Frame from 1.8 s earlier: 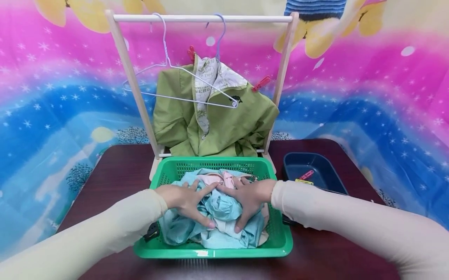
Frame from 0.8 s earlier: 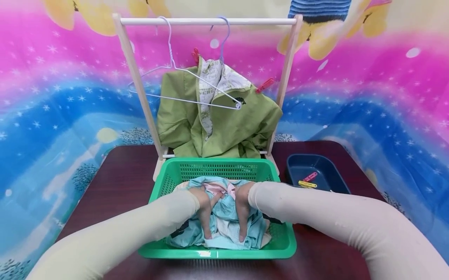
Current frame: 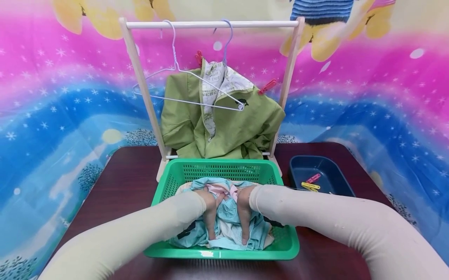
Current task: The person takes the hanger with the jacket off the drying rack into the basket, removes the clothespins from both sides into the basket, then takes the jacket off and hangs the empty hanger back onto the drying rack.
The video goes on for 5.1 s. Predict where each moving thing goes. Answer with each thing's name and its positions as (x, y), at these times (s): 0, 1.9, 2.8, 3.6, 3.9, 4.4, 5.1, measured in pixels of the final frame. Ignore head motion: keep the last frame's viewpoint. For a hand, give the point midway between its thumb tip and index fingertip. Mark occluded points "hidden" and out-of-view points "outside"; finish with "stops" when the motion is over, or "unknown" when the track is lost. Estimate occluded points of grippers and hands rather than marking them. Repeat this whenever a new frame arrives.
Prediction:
left hand: (223, 217) (215, 206) (212, 212) (191, 163) (179, 159) (176, 163) (174, 162)
right hand: (244, 223) (227, 191) (224, 202) (239, 183) (249, 177) (261, 171) (265, 165)

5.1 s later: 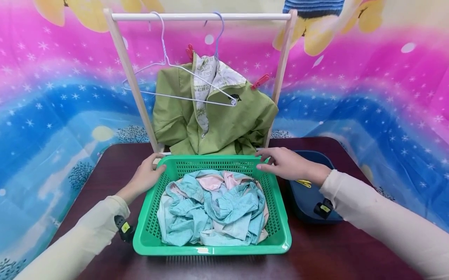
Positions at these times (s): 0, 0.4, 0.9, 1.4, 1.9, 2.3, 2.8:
left hand: (166, 160) (164, 158) (162, 156) (154, 140) (143, 119) (140, 102) unknown
right hand: (258, 162) (259, 158) (263, 154) (268, 146) (270, 138) (269, 127) unknown

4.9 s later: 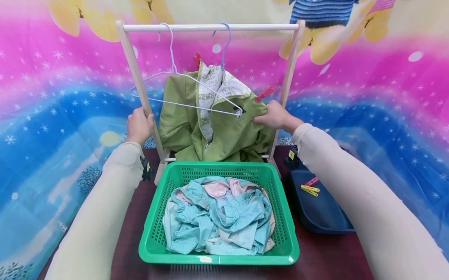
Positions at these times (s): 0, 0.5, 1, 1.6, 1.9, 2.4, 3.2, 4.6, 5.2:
green hooded jacket: (218, 121) (219, 119) (222, 116) (225, 115) (228, 119) (228, 125) (229, 130) (226, 136) (226, 139)
blue clothes hanger: (223, 65) (227, 62) (233, 55) (243, 58) (246, 67) (252, 80) (257, 97) (247, 131) (237, 148)
red clothespin: (265, 93) (269, 90) (277, 87) (287, 93) (290, 99) (294, 112) (295, 128) (290, 144) (286, 149)
red clothespin: (198, 60) (201, 56) (207, 49) (216, 50) (219, 60) (226, 72) (232, 91) (221, 124) (210, 140)
right hand: (263, 119) (267, 117) (270, 113) (276, 114) (279, 118) (282, 124) (285, 136) (286, 150) (284, 151)

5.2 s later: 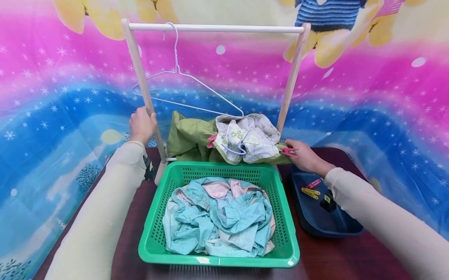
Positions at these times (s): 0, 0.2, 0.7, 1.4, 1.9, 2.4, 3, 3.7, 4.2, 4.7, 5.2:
green hooded jacket: (228, 140) (228, 140) (223, 141) (222, 154) (223, 162) (223, 162) (222, 161) (223, 155) (221, 157) (221, 164) (221, 160)
blue clothes hanger: (239, 149) (236, 153) (237, 159) (236, 185) (241, 200) (241, 198) (240, 195) (236, 183) (233, 190) (228, 195) (229, 144)
red clothespin: (288, 152) (289, 153) (289, 153) (291, 166) (292, 180) (291, 179) (290, 176) (288, 168) (288, 175) (282, 187) (279, 162)
red clothespin: (212, 141) (208, 144) (203, 151) (199, 180) (204, 197) (204, 196) (203, 192) (198, 178) (193, 183) (190, 192) (195, 154)
left hand: (154, 112) (154, 113) (154, 112) (154, 111) (154, 111) (156, 116) (155, 127) (181, 165) (172, 170) (172, 183) (170, 175)
right hand: (286, 153) (284, 152) (282, 150) (280, 158) (280, 171) (279, 171) (278, 169) (277, 163) (278, 167) (277, 182) (279, 178)

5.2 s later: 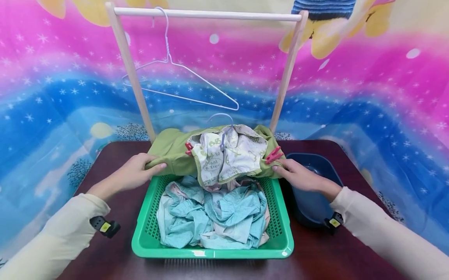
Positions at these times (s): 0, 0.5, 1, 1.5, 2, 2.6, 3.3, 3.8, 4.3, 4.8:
red clothespin: (274, 156) (271, 151) (271, 151) (271, 151) (272, 151) (272, 152) (271, 152) (272, 152) (284, 145) (295, 154)
right hand: (274, 172) (271, 165) (271, 162) (271, 163) (271, 163) (270, 165) (277, 145) (278, 144) (293, 141) (305, 151)

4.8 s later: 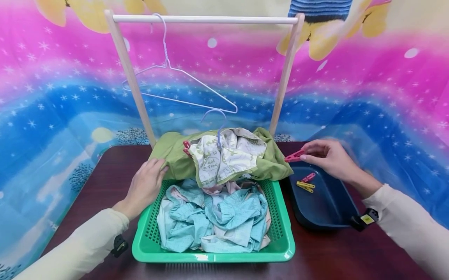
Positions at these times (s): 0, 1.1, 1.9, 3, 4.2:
red clothespin: (295, 156) (305, 181) (304, 189) (305, 197) (304, 198)
right hand: (304, 153) (313, 180) (310, 189) (312, 199) (296, 174)

